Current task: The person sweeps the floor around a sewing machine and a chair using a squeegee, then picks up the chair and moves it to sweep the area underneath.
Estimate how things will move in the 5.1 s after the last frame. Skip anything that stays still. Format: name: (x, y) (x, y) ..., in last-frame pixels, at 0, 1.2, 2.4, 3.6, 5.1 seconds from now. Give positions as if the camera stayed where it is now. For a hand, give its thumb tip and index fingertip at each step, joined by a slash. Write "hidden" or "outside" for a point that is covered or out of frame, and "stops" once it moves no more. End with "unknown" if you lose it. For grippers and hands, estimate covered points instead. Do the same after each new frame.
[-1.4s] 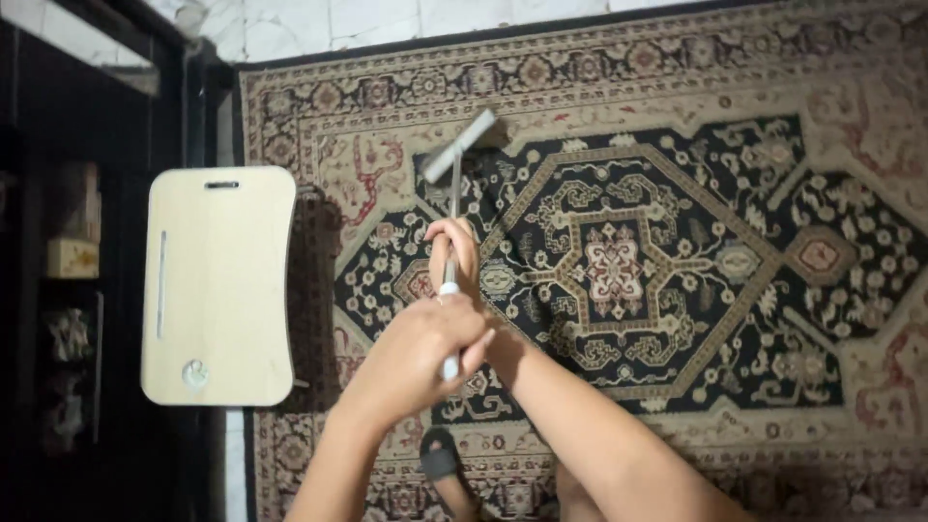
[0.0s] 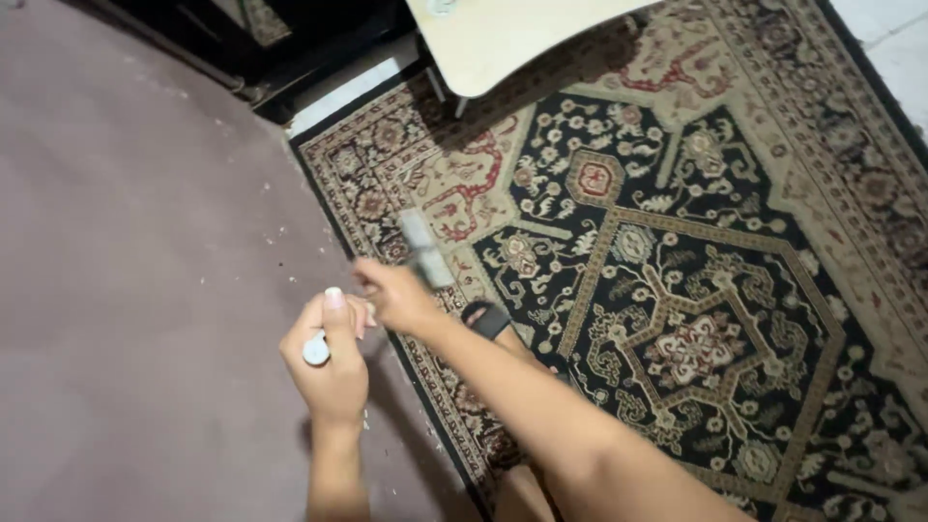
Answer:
long-handled floor squeegee: (409, 262) (479, 155) (618, 63) (726, 48) outside
left hand: (331, 296)/(356, 327) (421, 179)/(450, 216) (481, 99)/(519, 119) (624, 89)/(651, 115) (809, 62)/(833, 88)
right hand: (365, 297)/(357, 278) (418, 218)/(420, 216) (530, 149)/(523, 158) (620, 117)/(645, 133) (777, 116)/(786, 119)

